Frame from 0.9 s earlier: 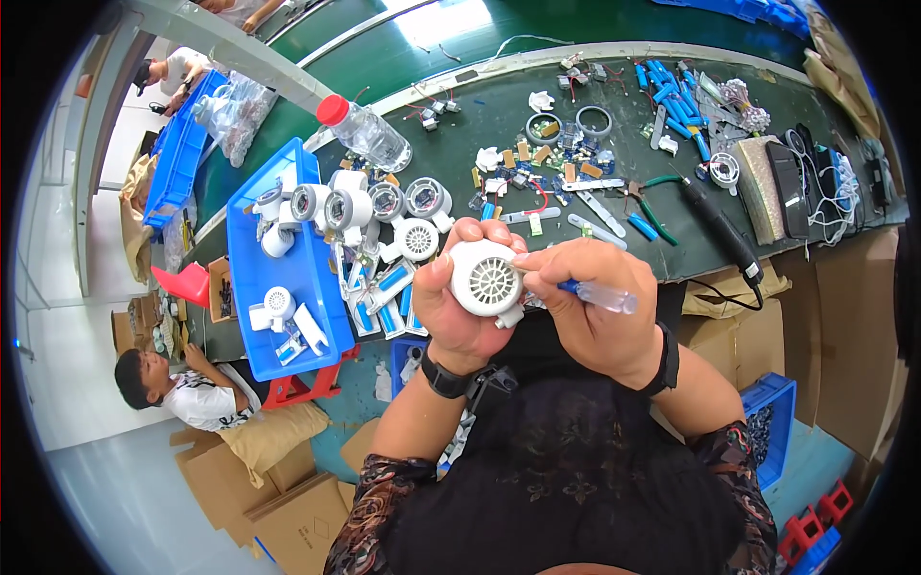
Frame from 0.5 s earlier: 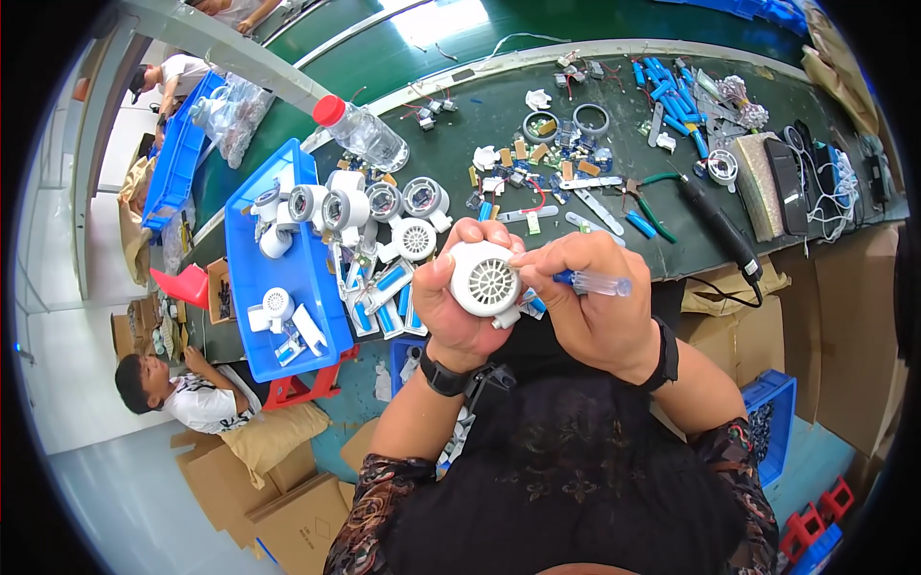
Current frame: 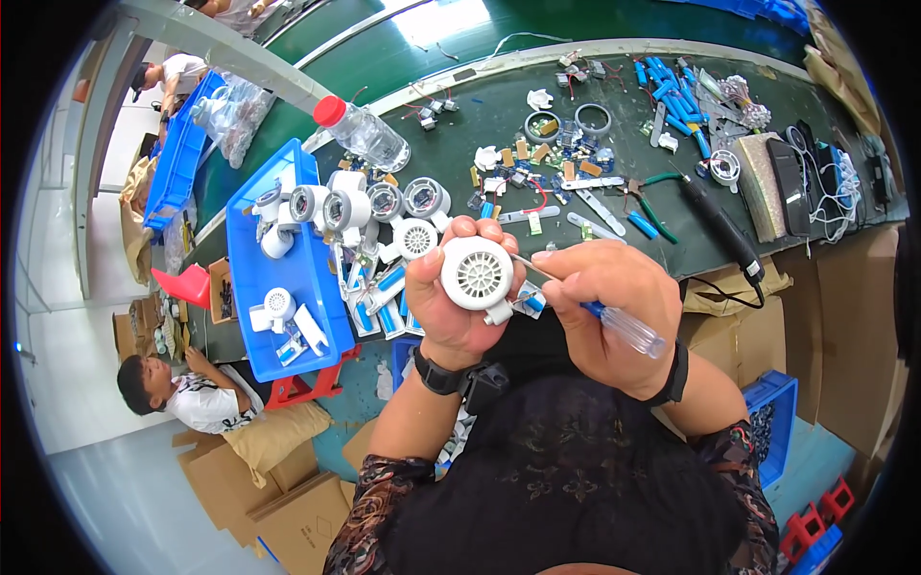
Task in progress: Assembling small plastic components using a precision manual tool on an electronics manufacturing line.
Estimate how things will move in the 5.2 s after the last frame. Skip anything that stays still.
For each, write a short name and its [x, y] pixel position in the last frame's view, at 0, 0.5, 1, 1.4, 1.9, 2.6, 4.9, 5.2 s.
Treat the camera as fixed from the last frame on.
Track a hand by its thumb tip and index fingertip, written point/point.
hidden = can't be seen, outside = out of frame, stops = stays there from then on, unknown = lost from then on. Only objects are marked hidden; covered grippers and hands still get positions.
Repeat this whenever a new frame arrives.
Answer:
white mini fan with wired battery handle: [476, 273] [483, 271] [485, 271] [489, 273] [492, 269] [525, 237] hidden [368, 221]
screwdriver with clear blue handle: [600, 312] [586, 306] [585, 314] [583, 307] [583, 328] hidden [563, 259] [583, 267]
left hand: [427, 253]/[466, 234] [431, 252]/[473, 231] [430, 256]/[471, 233] [441, 261]/[479, 234] [451, 263]/[483, 232] [552, 262]/[510, 194] unknown
right hand: [540, 289]/[565, 283] [527, 301]/[548, 283] [533, 300]/[556, 291] [534, 296]/[555, 290] [528, 298]/[550, 294] [590, 193]/[579, 196] [545, 286]/[542, 278] [547, 300]/[537, 264]

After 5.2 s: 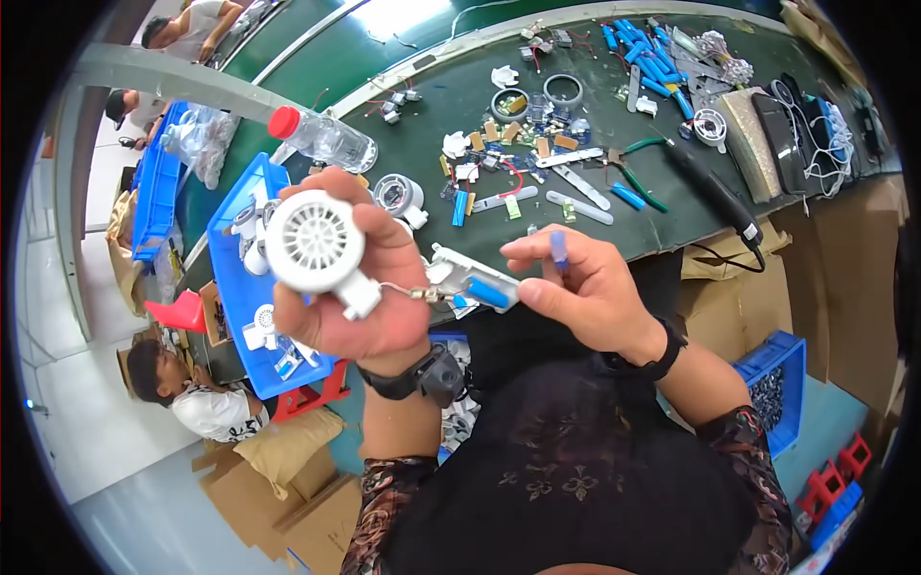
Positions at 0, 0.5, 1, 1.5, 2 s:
white mini fan with wired battery handle: [315, 241] [350, 226] [348, 247] [367, 220] [461, 178]
screwdriver with clear blue handle: [558, 253] [514, 286] [509, 354] [545, 265] [552, 227]
left hand: [272, 308]/[271, 202] [309, 281]/[312, 180] [297, 307]/[300, 199] [299, 263]/[322, 165] [496, 191]/[425, 135]
right hand: [522, 292]/[509, 255] [474, 278]/[465, 256] [491, 304]/[474, 297] [475, 289]/[477, 275] [495, 269]/[495, 257]

